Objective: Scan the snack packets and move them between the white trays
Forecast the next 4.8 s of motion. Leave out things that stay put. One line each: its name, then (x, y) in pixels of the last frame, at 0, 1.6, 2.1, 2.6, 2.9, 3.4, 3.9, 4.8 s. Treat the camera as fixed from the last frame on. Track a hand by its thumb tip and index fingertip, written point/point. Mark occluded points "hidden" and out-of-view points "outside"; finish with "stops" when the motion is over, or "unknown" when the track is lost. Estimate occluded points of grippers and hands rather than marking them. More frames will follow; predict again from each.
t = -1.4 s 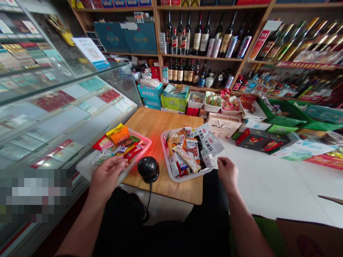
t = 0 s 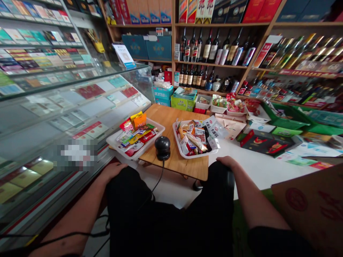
small white snack packet: hidden hidden hidden (133, 121) (141, 121) (151, 124) (156, 124) (157, 127)
left hand: (128, 164)/(124, 167) (124, 134)/(121, 132) (121, 133)/(122, 133) (130, 125)/(130, 123) (138, 125)/(139, 122) (145, 128)/(147, 123) (149, 130)/(153, 125) (151, 132)/(155, 128)

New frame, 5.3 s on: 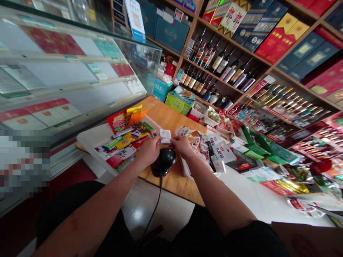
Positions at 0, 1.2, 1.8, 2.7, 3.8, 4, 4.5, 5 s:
small white snack packet: (166, 136) (172, 132) (201, 145) (213, 160) stops
yellow candy pouch: (124, 141) (124, 141) (124, 141) (124, 141) (124, 141) (133, 134) (163, 165) (167, 165)
left hand: (159, 142)/(163, 138) (165, 142)/(170, 136) (201, 168)/(206, 156) (210, 190)/(213, 183) (136, 142)/(131, 143) (135, 138)/(131, 141) (164, 160)/(172, 156) (173, 164)/(175, 151)
right hand: (171, 141)/(170, 142) (177, 139)/(177, 138) (209, 154)/(208, 153) (228, 174)/(223, 173) (212, 171)/(208, 172) (211, 169)/(208, 169) (200, 165)/(189, 170) (197, 174)/(191, 172)

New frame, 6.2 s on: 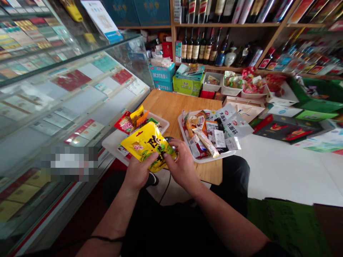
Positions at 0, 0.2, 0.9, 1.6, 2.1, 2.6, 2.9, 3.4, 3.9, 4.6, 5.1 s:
yellow candy pouch: (149, 146) (154, 149) (168, 142) (155, 143) (150, 142) (159, 146) (159, 147) (160, 147) (160, 148) (160, 136) (159, 114)
left hand: (158, 152)/(154, 141) (160, 153)/(158, 146) (160, 153)/(158, 151) (164, 159)/(160, 149) (151, 154)/(153, 148) (150, 155)/(152, 153) (149, 155)/(151, 155) (150, 156)/(151, 157) (152, 156)/(153, 156) (148, 148)/(150, 149) (147, 127)/(148, 131)
right hand: (167, 154)/(168, 145) (169, 153)/(169, 155) (179, 149)/(179, 152) (165, 165)/(164, 158) (163, 165)/(159, 161) (169, 158)/(169, 152) (168, 159)/(168, 156) (168, 159)/(169, 157) (168, 158)/(169, 156) (170, 146)/(171, 148) (172, 123)/(173, 127)

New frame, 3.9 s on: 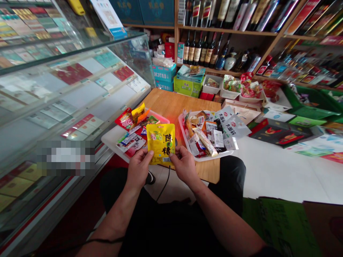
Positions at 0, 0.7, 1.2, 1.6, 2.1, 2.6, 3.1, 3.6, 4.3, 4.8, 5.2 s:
yellow candy pouch: (161, 144) (162, 133) (162, 111) (162, 115) (162, 118) (163, 118) (176, 110) (206, 120) (217, 130) stops
left hand: (154, 152)/(154, 152) (151, 143)/(152, 145) (150, 123)/(150, 128) (153, 123)/(154, 127) (156, 124)/(156, 127) (156, 123)/(157, 125) (173, 119)/(172, 119) (206, 129)/(205, 123) (200, 144)/(197, 149) (129, 179)/(129, 178) (129, 184)/(122, 174)
right hand: (170, 154)/(170, 152) (172, 143)/(173, 144) (174, 120)/(176, 124) (175, 122)/(174, 125) (174, 124)/(173, 126) (175, 122)/(174, 125) (193, 118)/(191, 120) (227, 123)/(223, 122) (218, 143)/(214, 144) (182, 193)/(182, 197) (181, 200)/(180, 201)

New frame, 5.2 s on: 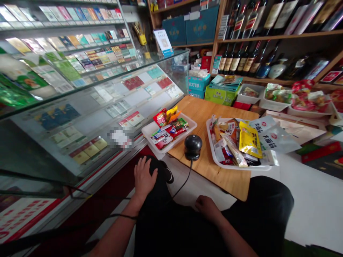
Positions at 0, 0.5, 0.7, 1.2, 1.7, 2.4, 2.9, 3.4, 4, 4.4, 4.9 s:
silver-white packet with black lettering: (160, 136) (160, 136) (160, 136) (160, 136) (161, 133) (163, 129) (158, 126) (161, 120) (173, 121) (182, 126) (184, 129)
left hand: (155, 169)/(151, 159) (149, 161)/(138, 157) (150, 158)/(144, 156) (149, 147)/(148, 151) (163, 137)/(161, 134) (160, 135)/(160, 132) (154, 124)/(157, 123) (157, 120)/(160, 116) (168, 123)/(169, 122) (174, 126)/(175, 129) (177, 129)/(178, 131)
right hand: (198, 204)/(196, 205) (197, 206)/(196, 207) (197, 206)/(196, 207) (200, 208)/(198, 209) (203, 206)/(201, 206) (197, 202)/(196, 202) (190, 198)/(187, 196) (177, 137)/(178, 134) (187, 122)/(187, 125) (195, 128)/(194, 129) (198, 132)/(196, 133)

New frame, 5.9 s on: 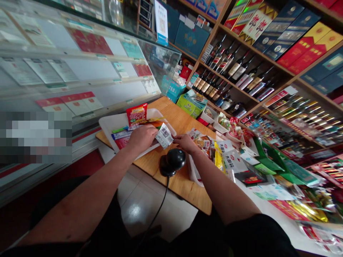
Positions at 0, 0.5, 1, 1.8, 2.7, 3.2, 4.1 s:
silver-white packet with black lettering: (165, 136) (169, 134) (171, 140) (192, 141) (212, 167) (215, 169) (222, 175)
left hand: (158, 133)/(158, 135) (162, 134)/(161, 136) (163, 137)/(161, 139) (183, 144)/(183, 144) (203, 180)/(202, 181) (207, 186)/(206, 178) (137, 144)/(134, 145)
right hand: (175, 141)/(171, 141) (180, 139)/(175, 138) (183, 145)/(180, 147) (206, 142)/(200, 140) (213, 159)/(206, 159) (209, 167)/(206, 167) (192, 176)/(188, 174)

